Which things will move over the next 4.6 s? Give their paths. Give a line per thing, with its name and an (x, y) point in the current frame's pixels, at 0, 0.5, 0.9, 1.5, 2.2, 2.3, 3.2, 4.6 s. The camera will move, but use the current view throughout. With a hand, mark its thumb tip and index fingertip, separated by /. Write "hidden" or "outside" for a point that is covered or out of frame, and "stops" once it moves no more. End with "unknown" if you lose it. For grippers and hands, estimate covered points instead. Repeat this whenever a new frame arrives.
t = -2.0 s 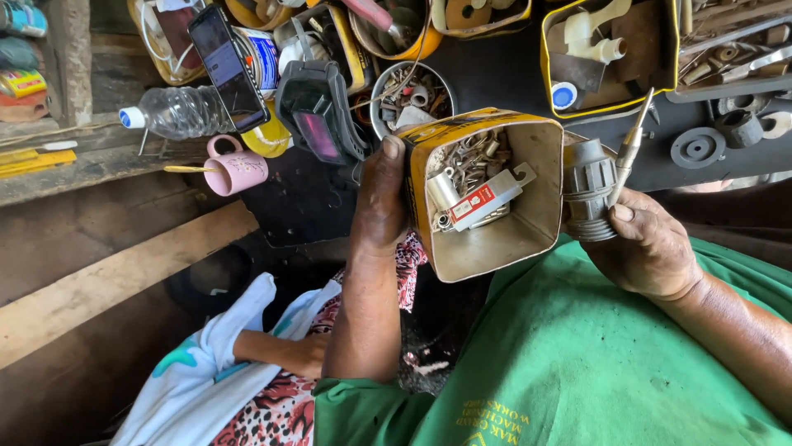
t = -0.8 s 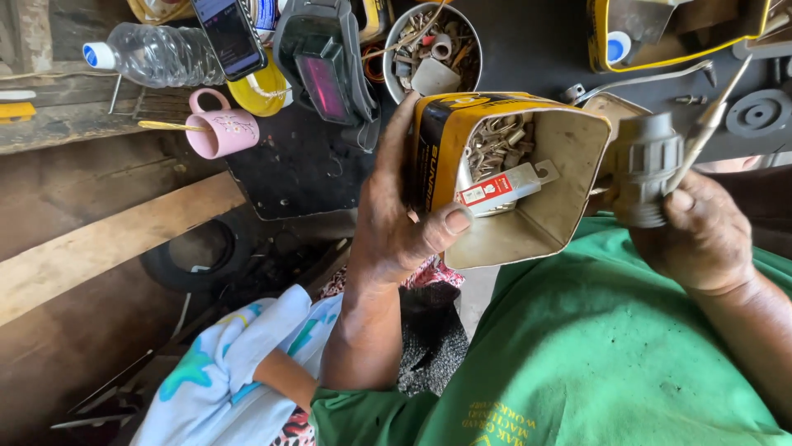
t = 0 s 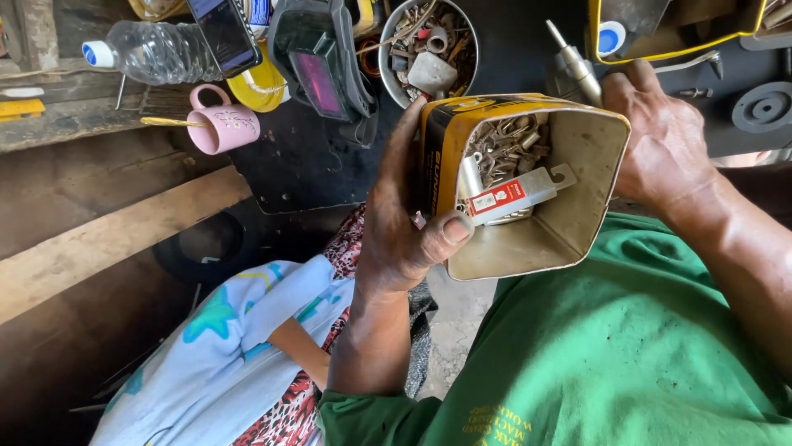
yellow square tin: (522, 183) (467, 191) (494, 182) (483, 176) (520, 214) (508, 205) (384, 169) (389, 162)
grey plastic pipe fitting: (569, 82) (600, 46) (632, 8) stops
pointed metal punch: (574, 62) (526, 56) (487, 51) stops
dark steel bolt: hidden hidden hidden hidden hidden hidden (562, 164) (558, 193)
left hand: (453, 224)/(419, 101) (398, 230)/(375, 122) (430, 219)/(401, 110) (459, 217)/(435, 107) (489, 217)/(480, 156) (469, 213)/(462, 156) (365, 200)/(364, 180) (539, 206)/(539, 195)
right hand: (579, 139)/(613, 111) (646, 8)/outside (593, 179)/(578, 164) (487, 222)/(479, 223) (514, 234)/(494, 233) (530, 221)/(514, 206) (572, 175)/(604, 90) (579, 192)/(573, 195)

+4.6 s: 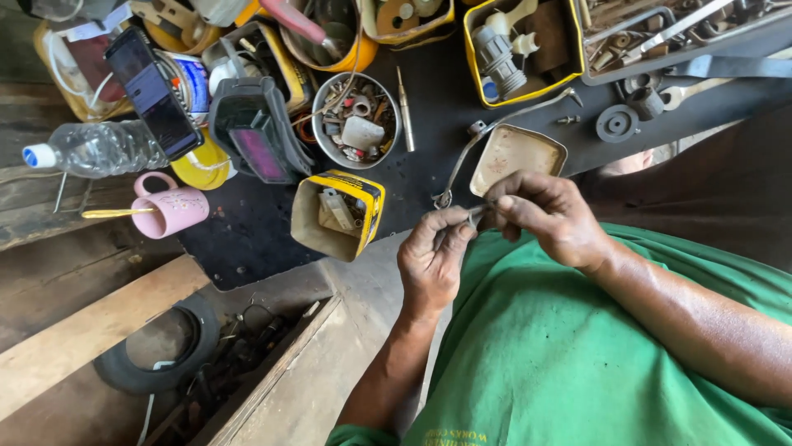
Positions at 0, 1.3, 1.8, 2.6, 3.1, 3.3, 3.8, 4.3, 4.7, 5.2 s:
dark steel bolt: (478, 211) (469, 219) (480, 209) (443, 213) (431, 228) (429, 226) (497, 203) (634, 143) (633, 141) (587, 161)
short silver bolt: (568, 120) (568, 120) (568, 120) (568, 120) (568, 120) (568, 120) (568, 120) (568, 120) (582, 114) (564, 143)
small metal washer: hidden (461, 229) (480, 221) hidden hidden hidden (434, 128) stops
left hand: (466, 225)/(463, 215) (463, 233)/(457, 227) (483, 231)/(472, 225) (443, 226)/(443, 211) (432, 240)/(433, 227) (433, 237)/(432, 229) (498, 215)/(497, 194) (561, 135)/(565, 126) (579, 116)/(571, 123) (564, 153)/(580, 146)
right hand: (493, 206)/(490, 210) (518, 197)/(516, 196) (491, 214)/(478, 210) (455, 156)/(456, 144) (439, 128)/(434, 123) (435, 136)/(421, 126) (509, 218)/(505, 211) (643, 146)/(644, 136) (644, 146)/(646, 137) (604, 181)/(616, 168)

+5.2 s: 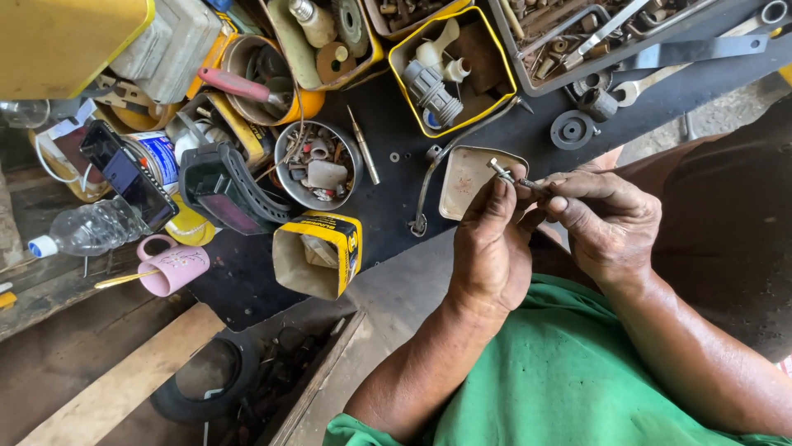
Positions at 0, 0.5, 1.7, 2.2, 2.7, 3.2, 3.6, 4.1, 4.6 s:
bent chrome shift lever: (437, 155) (437, 155) (437, 155) (425, 164) (398, 252) (351, 302) (335, 334) (350, 332) (345, 321)
dark steel bolt: (530, 185) (536, 195) (620, 142) (597, 158) (585, 173) (442, 249) (399, 299) (406, 304) (412, 293)
short silver bolt: (501, 171) (502, 182) (531, 137) stops
left hand: (501, 183)/(519, 171) (505, 193)/(515, 179) (451, 171)/(436, 162) (425, 181)/(420, 178) (414, 261)/(418, 243) (372, 311)/(387, 265) (367, 348)/(374, 294) (389, 340)/(373, 294) (393, 326)/(382, 283)
right hand: (550, 204)/(560, 189) (543, 217)/(548, 201) (628, 142)/(619, 140) (604, 166)/(595, 146) (585, 182)/(584, 172) (455, 256)/(441, 239) (415, 310)/(403, 258) (413, 313)/(408, 291) (419, 309)/(418, 283)

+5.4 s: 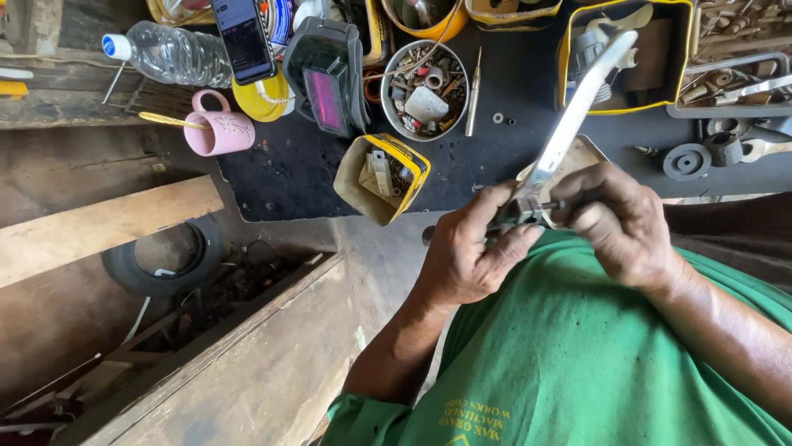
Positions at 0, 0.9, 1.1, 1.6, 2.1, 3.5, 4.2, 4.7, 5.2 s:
bent chrome shift lever: (526, 206) (514, 211) (517, 215) (524, 210) (527, 206) (516, 210) (508, 230) (504, 232) (501, 225)
dark steel bolt: (552, 206) hidden hidden (545, 216) hidden (531, 213) hidden hidden hidden
left hand: (534, 233)/(525, 192) (518, 238)/(513, 196) (522, 240)/(517, 196) (532, 239)/(528, 194) (530, 231)/(509, 195) (516, 234)/(501, 205) (515, 250)/(498, 233) (509, 252)/(492, 239) (505, 245)/(488, 229)
right hand: (586, 203)/(562, 210) (556, 210)/(557, 233) (552, 208)/(558, 235) (555, 210)/(545, 221) (549, 196)/(543, 235) (535, 217)/(532, 225) (530, 227)/(525, 249) (530, 227)/(528, 248) (520, 228)/(521, 244)

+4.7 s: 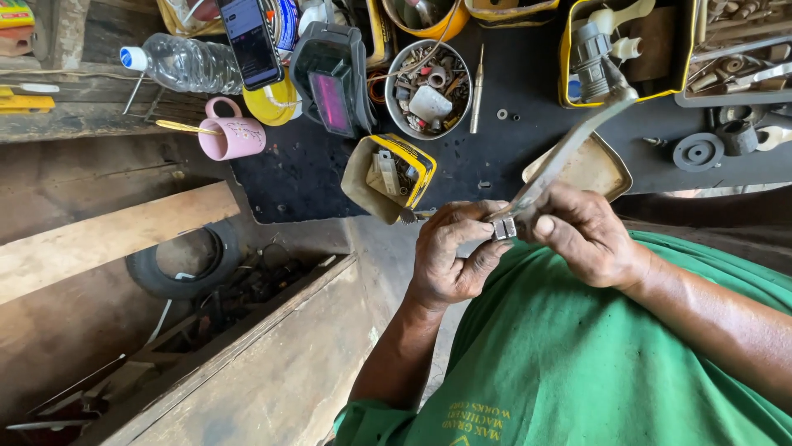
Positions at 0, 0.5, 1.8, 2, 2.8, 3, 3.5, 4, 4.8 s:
bent chrome shift lever: (505, 223) (502, 216) (490, 199) (484, 198) (502, 206) (501, 208) (479, 227) (490, 235) (486, 249)
left hand: (510, 243)/(493, 230) (507, 236)/(489, 220) (495, 220)/(476, 191) (480, 215)/(469, 187) (502, 231)/(481, 204) (501, 229)/(484, 203) (482, 248)/(467, 229) (490, 255)/(475, 236) (490, 267)/(472, 248)
right hand: (533, 218)/(532, 239) (522, 219)/(525, 236) (531, 180)/(525, 201) (519, 201)/(520, 201) (521, 216)/(518, 215) (523, 210)/(525, 232) (493, 227)/(501, 237) (501, 231)/(505, 253) (499, 251)/(502, 261)

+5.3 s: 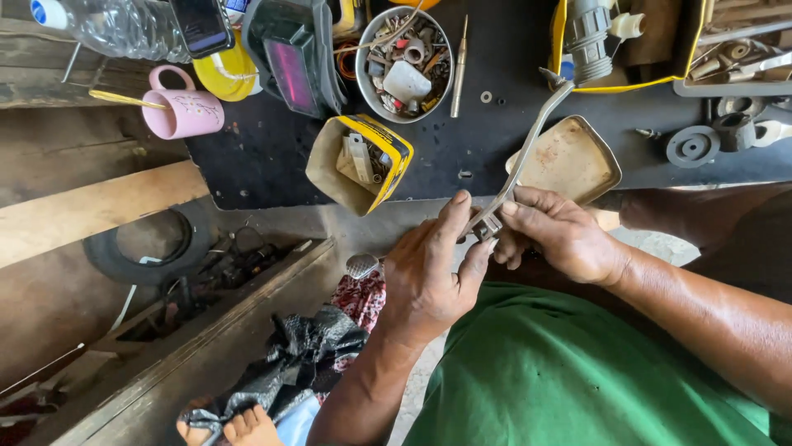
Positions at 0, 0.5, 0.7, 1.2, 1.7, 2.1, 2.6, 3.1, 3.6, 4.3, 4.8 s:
bent chrome shift lever: (486, 222) (478, 218) (469, 216) (468, 217) (472, 227) (465, 226) (467, 231) (470, 231) (471, 233) (471, 208) (471, 194)
left hand: (493, 237)/(468, 192) (492, 233)/(467, 196) (476, 225)/(458, 201) (475, 239)/(452, 217) (476, 249)/(454, 227) (467, 249)/(446, 228) (468, 250)/(448, 234) (473, 244)/(457, 239) (474, 238)/(460, 239) (482, 223)/(455, 200) (479, 210)/(456, 188)
right hand: (506, 209)/(497, 238) (506, 225)/(504, 219) (504, 247)/(479, 237) (494, 220)/(492, 214) (489, 211)/(494, 253) (480, 220)/(488, 253) (481, 230)/(486, 252) (493, 226)/(488, 238) (491, 229)/(483, 238) (497, 249)/(492, 233) (497, 256)/(474, 217)

